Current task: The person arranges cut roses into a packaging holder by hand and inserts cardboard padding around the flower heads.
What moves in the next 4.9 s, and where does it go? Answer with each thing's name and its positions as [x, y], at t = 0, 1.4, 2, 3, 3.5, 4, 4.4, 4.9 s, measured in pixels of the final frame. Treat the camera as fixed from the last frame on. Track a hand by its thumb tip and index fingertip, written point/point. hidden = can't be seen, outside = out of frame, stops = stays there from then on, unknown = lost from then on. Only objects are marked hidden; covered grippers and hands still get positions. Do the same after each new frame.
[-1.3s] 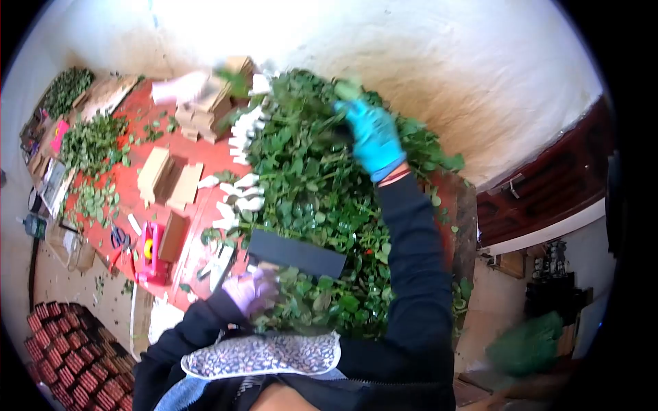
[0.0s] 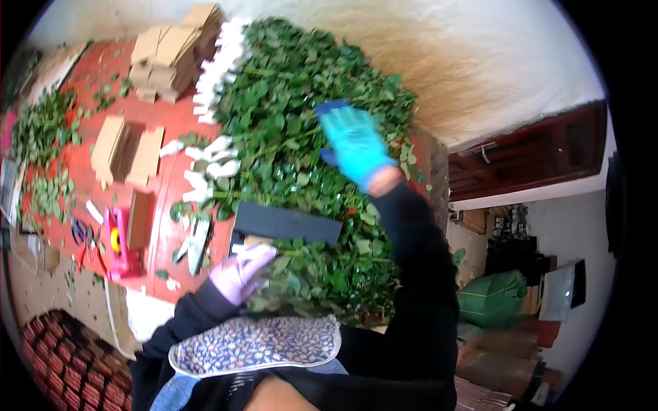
pale pink long-stemmed rose: hidden [268, 250] [269, 251] [256, 244] stops
bunch of peach roses with leafy stems: [314, 279] [314, 279] [314, 279] [314, 279] [314, 279] [275, 289] [276, 285] [276, 277]
white mesh bud sleeve: hidden [255, 252] [264, 255] [206, 235] hidden hidden hidden hidden
left hand: [259, 280]/[273, 251] [256, 284]/[270, 254] [255, 261]/[258, 242] [198, 233]/[196, 238] [241, 259]/[240, 261] [244, 286]/[236, 280] [134, 314]/[130, 297] [241, 293]/[233, 289]
right hand: [327, 148]/[322, 110] [294, 263]/[287, 245] [286, 261]/[286, 252] [287, 257]/[287, 246] [287, 271]/[284, 262] [283, 285]/[284, 275] [293, 285]/[287, 274] [273, 301]/[275, 296]

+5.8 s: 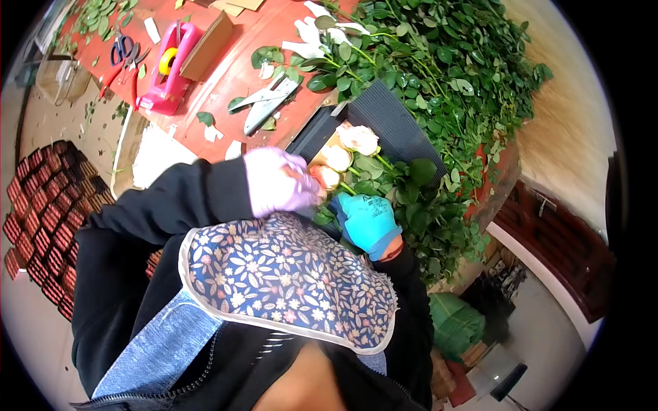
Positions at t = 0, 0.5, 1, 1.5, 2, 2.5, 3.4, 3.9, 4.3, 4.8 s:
pale pink long-stemmed rose: [361, 140] [361, 140] [361, 140] [361, 140] [361, 141] [360, 135] [349, 131] [356, 134] [360, 134] [376, 141]
bunch of peach roses with leafy stems: [355, 185] [353, 188] [354, 198] [345, 201] [352, 195] [349, 188] [350, 190] [351, 199] [356, 203] [370, 203]
left hand: [299, 199]/[314, 195] [296, 198]/[312, 196] [311, 180]/[340, 180] [310, 185]/[332, 181] [326, 187]/[342, 182] [332, 186]/[347, 169] [327, 177]/[349, 169] [319, 181]/[367, 154] [318, 182]/[364, 152] [309, 132]/[344, 133]
right hand: [338, 209]/[343, 210] [339, 193]/[346, 191] [368, 188]/[373, 184] [357, 179]/[358, 176] [365, 170]/[373, 164] [359, 166]/[361, 155] [363, 162]/[367, 136] [367, 164]/[368, 141] [366, 165]/[374, 143] [382, 174]/[387, 168]

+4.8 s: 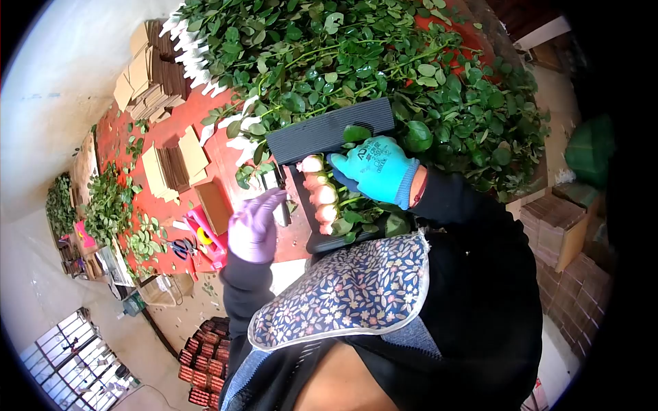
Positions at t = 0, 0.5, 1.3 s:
left hand: [268, 215]/[281, 194] [325, 219]/[331, 204] [334, 207]/[329, 171]

